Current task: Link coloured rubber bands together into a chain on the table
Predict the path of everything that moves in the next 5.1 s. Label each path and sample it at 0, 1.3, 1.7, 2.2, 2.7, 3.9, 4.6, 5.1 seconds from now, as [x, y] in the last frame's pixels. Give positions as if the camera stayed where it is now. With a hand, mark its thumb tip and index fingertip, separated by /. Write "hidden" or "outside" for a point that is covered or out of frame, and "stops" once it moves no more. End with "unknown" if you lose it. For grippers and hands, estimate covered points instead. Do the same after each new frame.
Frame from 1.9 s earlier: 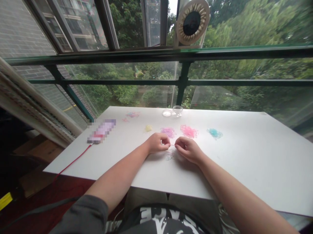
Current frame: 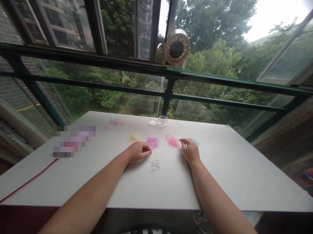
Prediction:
left hand: [151, 153]/[150, 154] [151, 153]/[150, 155] [151, 154]/[151, 155] [151, 161]/[151, 161] [151, 159]/[152, 159] [157, 157]/[157, 157] [153, 158]/[158, 159] [157, 156]/[158, 155]
right hand: [182, 143]/[179, 141] [181, 144]/[179, 134] [181, 143]/[181, 132] [162, 164]/[158, 161] [163, 162]/[161, 162] [163, 157]/[160, 157] stops

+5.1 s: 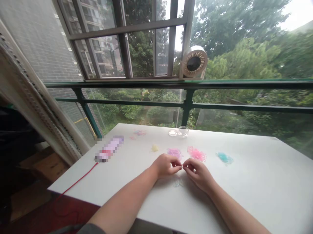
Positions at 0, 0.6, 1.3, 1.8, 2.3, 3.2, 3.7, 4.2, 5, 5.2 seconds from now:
teal rubber band: hidden hidden hidden hidden hidden hidden hidden [183, 166] [229, 157] [232, 154]
left hand: [181, 170]/[182, 169] [180, 167]/[181, 166] [179, 166]/[180, 166] [179, 166]/[179, 165] [177, 167]/[178, 168] [176, 169]/[177, 169] [174, 167]/[175, 167] [176, 167]/[176, 168] [175, 162]/[172, 164] [175, 162]/[172, 163]
right hand: [186, 168]/[184, 169] [185, 168]/[184, 169] [186, 167]/[185, 169] [187, 168]/[186, 170] [187, 170]/[186, 171] [185, 170]/[185, 171] [185, 169]/[186, 170] [186, 168]/[184, 168] [233, 157]/[230, 157] [237, 156]/[232, 156]

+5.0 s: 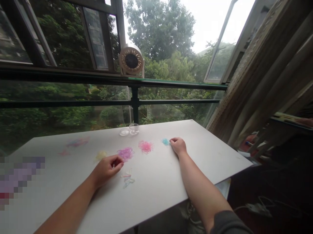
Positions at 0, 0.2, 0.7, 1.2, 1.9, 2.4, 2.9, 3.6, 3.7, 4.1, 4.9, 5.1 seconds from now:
left hand: [123, 165]/[122, 167] [124, 164]/[122, 166] [125, 168]/[124, 168] [125, 174]/[127, 174] [125, 174]/[127, 173] [129, 172]/[129, 171] [127, 171]/[127, 172] [126, 169]/[125, 172] [126, 170]/[126, 172] [125, 168]/[124, 170] [127, 172]/[127, 172] [126, 172]/[127, 172]
right hand: [172, 141]/[170, 142] [174, 140]/[171, 140] [180, 137]/[178, 142] [144, 172]/[137, 167] [135, 169]/[133, 171] [134, 168]/[132, 170] [133, 168]/[131, 171] [133, 170]/[131, 170] [133, 169]/[132, 171] [135, 168]/[134, 170] stops

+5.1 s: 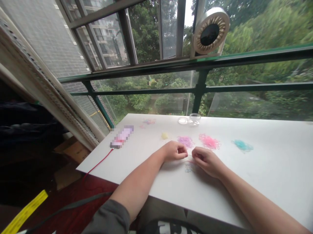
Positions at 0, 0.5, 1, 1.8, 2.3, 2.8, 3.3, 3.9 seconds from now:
yellow rubber band: hidden [186, 153] [185, 152] [182, 151] [186, 155] [163, 134] [162, 135] hidden
left hand: [187, 156]/[186, 156] [182, 153]/[181, 153] [181, 152]/[180, 152] [182, 153]/[180, 153] [185, 156]/[183, 156] [162, 135]/[161, 135] [159, 136]/[161, 135] [156, 134]/[159, 132]
right hand: [196, 157]/[195, 160] [196, 157]/[196, 160] [197, 157]/[197, 159] [195, 156]/[194, 155] [193, 156]/[191, 158] [195, 156]/[191, 157] [193, 160]/[187, 157] [194, 159]/[191, 161]

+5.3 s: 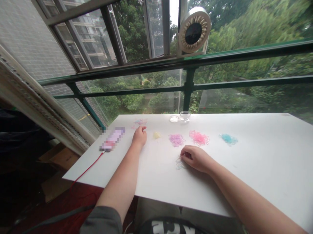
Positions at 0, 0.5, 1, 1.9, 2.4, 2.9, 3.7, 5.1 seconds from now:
left hand: [144, 132]/[147, 128] [153, 135]/[154, 131] [162, 137]/[162, 134] [181, 153]/[179, 153] [180, 153]/[179, 154] [176, 152]/[176, 153] [178, 153]/[177, 154] [178, 154]/[177, 155]
right hand: [185, 157]/[182, 158] [184, 157]/[184, 159] [185, 156]/[184, 158] [186, 151]/[185, 152] [187, 154]/[186, 155] [188, 154]/[187, 154] [188, 154]/[187, 155] [189, 156]/[187, 157]

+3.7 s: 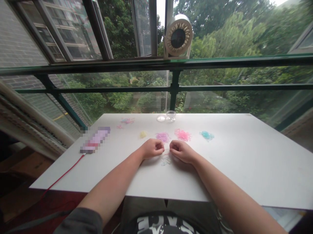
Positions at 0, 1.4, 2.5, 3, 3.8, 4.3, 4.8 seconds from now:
yellow rubber band: hidden hidden hidden [165, 150] [164, 150] [143, 135] [141, 135]
left hand: [164, 151]/[163, 152] [164, 151]/[163, 152] [163, 151]/[162, 152] [163, 150]/[161, 151] [162, 151]/[162, 151] [142, 136]/[142, 137] [140, 136]/[140, 136]

